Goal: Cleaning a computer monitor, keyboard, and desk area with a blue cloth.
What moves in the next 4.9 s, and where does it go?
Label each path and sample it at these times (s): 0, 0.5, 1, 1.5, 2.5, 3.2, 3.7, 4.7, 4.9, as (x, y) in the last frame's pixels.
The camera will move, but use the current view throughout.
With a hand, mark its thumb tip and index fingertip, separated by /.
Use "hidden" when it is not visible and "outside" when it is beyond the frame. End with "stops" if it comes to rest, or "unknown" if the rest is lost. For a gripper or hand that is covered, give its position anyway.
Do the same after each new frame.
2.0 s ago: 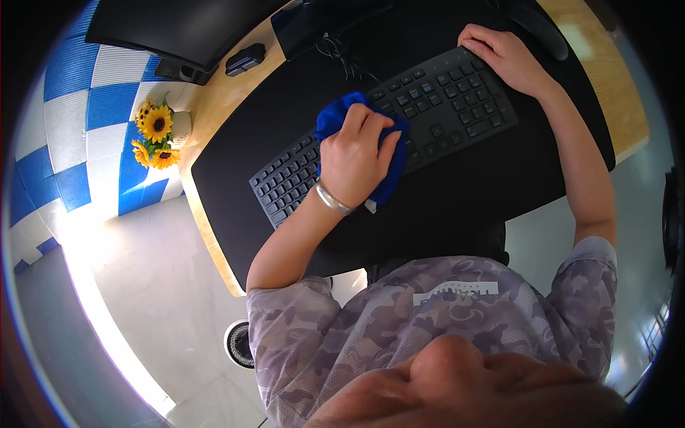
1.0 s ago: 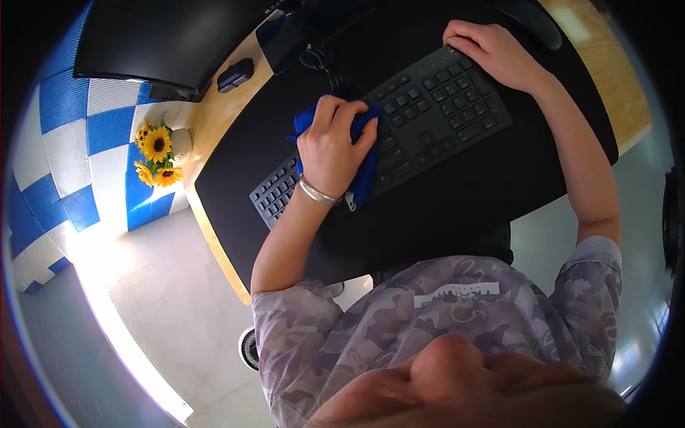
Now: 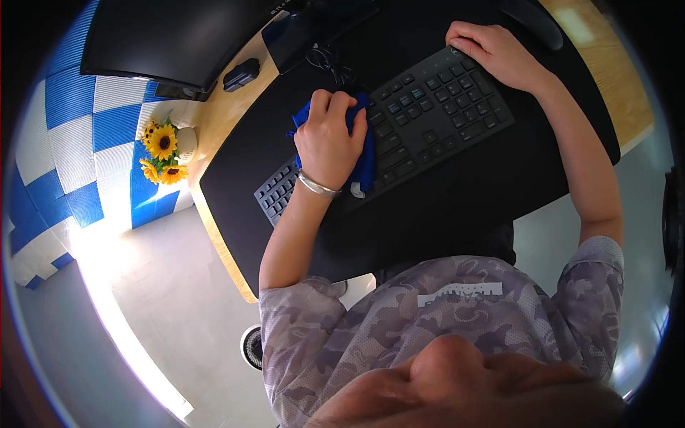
blue cloth: (337, 141) (340, 138) (330, 154) (336, 166) (307, 170) (329, 143) (271, 215) (296, 237) (368, 195)
left hand: (359, 113)/(349, 107) (357, 106)/(345, 98) (352, 134)/(348, 122) (364, 162)/(363, 149) (315, 144)/(310, 137) (362, 129)/(354, 122) (267, 203)/(260, 200) (311, 220)/(305, 218) (416, 207)/(413, 203)

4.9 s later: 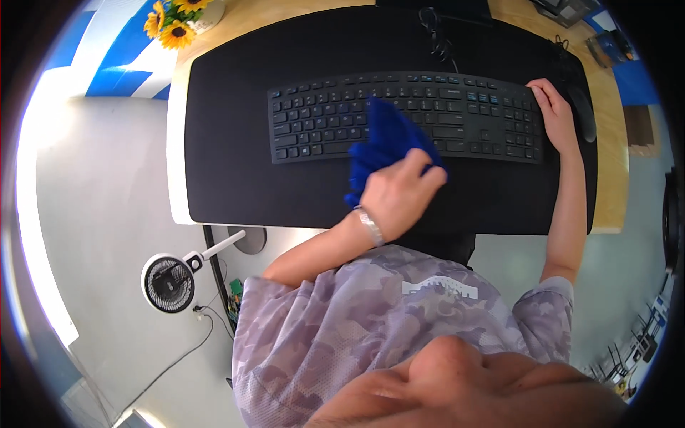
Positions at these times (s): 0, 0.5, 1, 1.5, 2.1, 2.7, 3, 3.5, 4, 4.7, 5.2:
blue cloth: (391, 152) (289, 182) (381, 143) (354, 115) stops
clear water bottle with black flip lid: (610, 48) (610, 48) (610, 48) (610, 48) (608, 49) (647, 124) (570, 203) (488, 202) (491, 205) (493, 206) (503, 307)
left hand: (433, 185)/(435, 180) (315, 177)/(310, 171) (389, 143)/(391, 128) (332, 95)/(334, 70) (290, 96)/(287, 78) (316, 105)/(309, 77) (370, 134)/(376, 108) (477, 256)/(476, 164) (494, 225)/(486, 149) (385, 198)/(356, 135) (332, 140)/(343, 132)
right hand: (534, 87)/(530, 87) (531, 84)/(527, 82) (533, 87)/(529, 85) (604, 69)/(623, 77) (594, 37)/(622, 63) (632, 126)/(650, 119) (536, 231)/(563, 173) (434, 208)/(500, 154) (442, 213)/(498, 150) (445, 229)/(509, 160) (463, 277)/(543, 219)

